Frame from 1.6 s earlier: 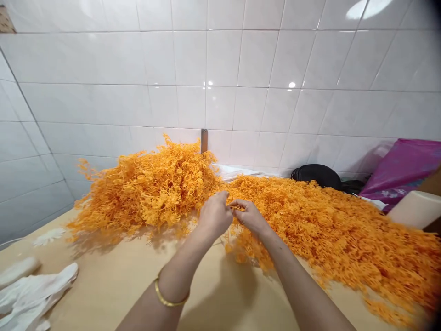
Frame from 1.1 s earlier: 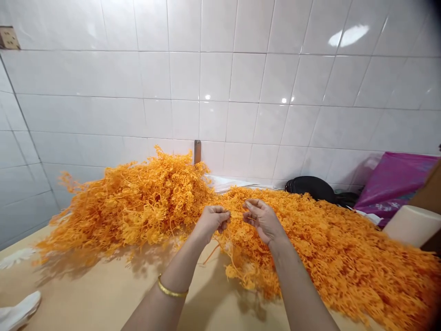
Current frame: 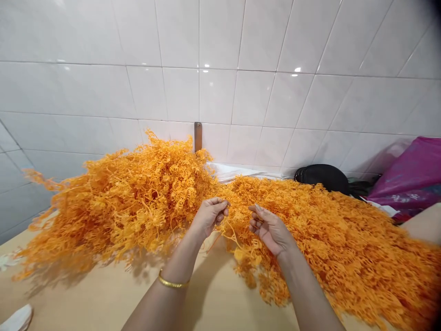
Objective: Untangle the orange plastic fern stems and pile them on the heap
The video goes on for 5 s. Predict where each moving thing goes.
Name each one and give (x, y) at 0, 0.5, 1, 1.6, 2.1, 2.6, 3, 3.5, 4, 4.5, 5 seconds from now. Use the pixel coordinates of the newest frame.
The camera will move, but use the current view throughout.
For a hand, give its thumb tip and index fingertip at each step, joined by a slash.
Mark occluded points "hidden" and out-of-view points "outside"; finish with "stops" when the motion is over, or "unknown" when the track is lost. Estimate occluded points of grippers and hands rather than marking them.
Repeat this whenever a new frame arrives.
orange plastic fern stem: (231, 237) (236, 246) (237, 251) (234, 245) (237, 247) (238, 254) (243, 254) (243, 255) (242, 264) (229, 245) (216, 227)
left hand: (229, 202)/(227, 206) (241, 209)/(235, 219) (243, 207)/(234, 216) (236, 203)/(240, 206) (240, 203)/(243, 206) (242, 211)/(243, 216) (250, 220)/(249, 222) (241, 210)/(244, 217) (252, 218)/(248, 231) (224, 204)/(226, 210) (210, 196)/(210, 198)
right hand: (255, 207)/(253, 208) (239, 214)/(239, 220) (243, 210)/(243, 217) (243, 208)/(238, 209) (243, 209)/(243, 218) (253, 204)/(253, 202) (246, 210)/(247, 217) (268, 200)/(271, 209) (247, 206)/(252, 214) (263, 204)/(268, 202) (238, 232)/(236, 234)

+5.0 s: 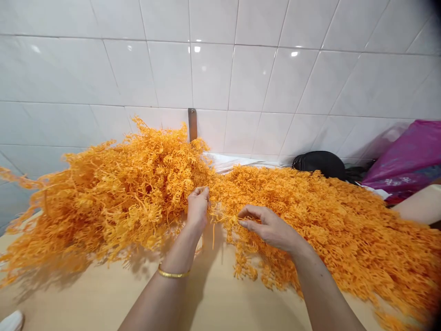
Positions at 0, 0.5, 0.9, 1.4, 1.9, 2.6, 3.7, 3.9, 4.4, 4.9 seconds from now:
orange plastic fern stem: (217, 219) (236, 224) (235, 226) (230, 241) (234, 247) (236, 233) (234, 237) (233, 236) (237, 237) (241, 242)
left hand: (209, 187)/(209, 190) (251, 206)/(254, 208) (248, 207)/(241, 217) (254, 209)/(252, 217) (263, 212)/(261, 222) (235, 196)/(228, 192) (236, 195)/(235, 195) (233, 195)/(234, 195) (245, 203)/(241, 207) (257, 218)/(251, 221)
right hand: (241, 224)/(239, 226) (257, 196)/(256, 210) (250, 208)/(250, 201) (252, 200)/(253, 209) (274, 188)/(271, 201) (264, 193)/(268, 194) (243, 205)/(246, 211) (243, 200)/(245, 207) (264, 193)/(262, 201) (284, 187)/(288, 199)

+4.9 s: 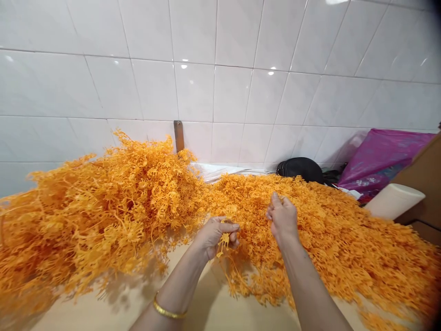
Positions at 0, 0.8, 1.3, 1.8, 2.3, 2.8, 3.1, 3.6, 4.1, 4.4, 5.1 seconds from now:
orange plastic fern stem: (227, 255) (225, 253) (223, 253) (223, 255) (222, 256) (222, 250) (224, 241) (229, 244) (228, 252) (228, 252) (224, 253)
left hand: (242, 227)/(237, 232) (240, 222)/(234, 227) (242, 223)/(234, 229) (238, 224)/(237, 233) (242, 233)/(237, 240) (214, 203)/(230, 219) (214, 199)/(226, 210) (226, 211)/(227, 208) (229, 211)/(224, 216) (227, 208)/(228, 209) (225, 209)/(225, 216)
right hand: (267, 194)/(271, 206) (237, 202)/(244, 214) (241, 200)/(245, 213) (269, 192)/(272, 201) (249, 200)/(255, 209) (239, 211)/(243, 201) (225, 218)/(229, 221) (230, 214)/(231, 213) (228, 211)/(229, 209) (231, 206)/(230, 215) (259, 197)/(260, 200)

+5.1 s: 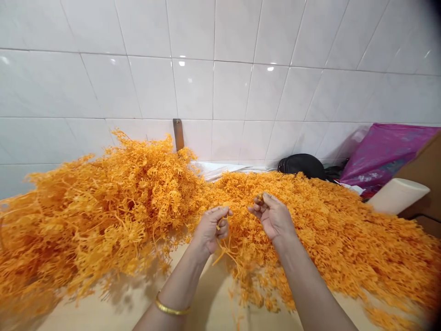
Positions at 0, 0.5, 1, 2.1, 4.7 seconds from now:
orange plastic fern stem: (227, 251) (227, 262) (222, 258) (203, 271) hidden
left hand: (227, 206)/(228, 214) (243, 222)/(235, 230) (214, 195)/(218, 205) (182, 191)/(188, 202) (285, 220)/(281, 207)
right hand: (261, 194)/(263, 197) (234, 213)/(235, 216) (259, 196)/(258, 201) (256, 293)/(245, 264) (303, 208)/(296, 198)

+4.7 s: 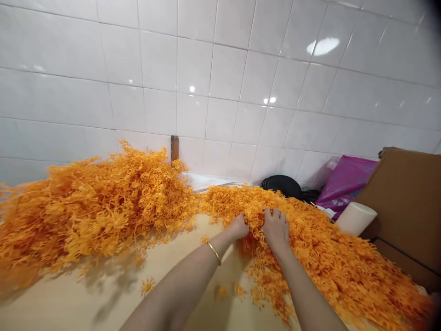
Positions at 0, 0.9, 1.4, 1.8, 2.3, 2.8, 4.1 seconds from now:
orange plastic fern stem: hidden hidden hidden hidden (135, 249) (106, 242) (121, 224)
left hand: (254, 230)/(254, 219) (221, 261)/(224, 259) (94, 279)/(81, 306) (110, 227)/(108, 204) (101, 260)/(116, 251) (65, 226)/(72, 210) (112, 225)/(106, 203)
right hand: (271, 220)/(267, 212) (217, 291)/(216, 258) (205, 249)/(206, 248) unknown

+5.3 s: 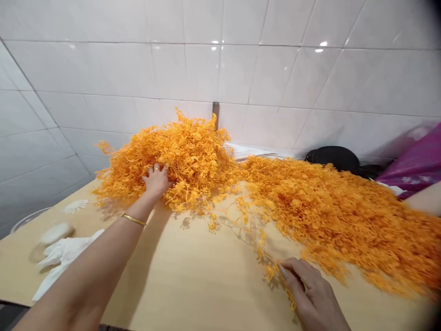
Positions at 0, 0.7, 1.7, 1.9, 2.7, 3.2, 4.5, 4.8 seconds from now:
orange plastic fern stem: (258, 241) (262, 231) (244, 216) (246, 219) (240, 211) (249, 212) (244, 213) (241, 210)
left hand: (177, 179)/(168, 166) (242, 219)/(238, 234) (254, 211)/(250, 209) (259, 217)/(255, 218) (240, 201)/(242, 200) (255, 212)/(252, 211) (258, 212)/(252, 215) (250, 207)/(245, 209)
right hand: (284, 273)/(283, 281) (282, 246)/(272, 239) (254, 209)/(255, 216) (257, 209)/(257, 217) (251, 211)/(251, 217) (253, 212)/(252, 214) (258, 204)/(257, 210) (273, 198)/(275, 203)

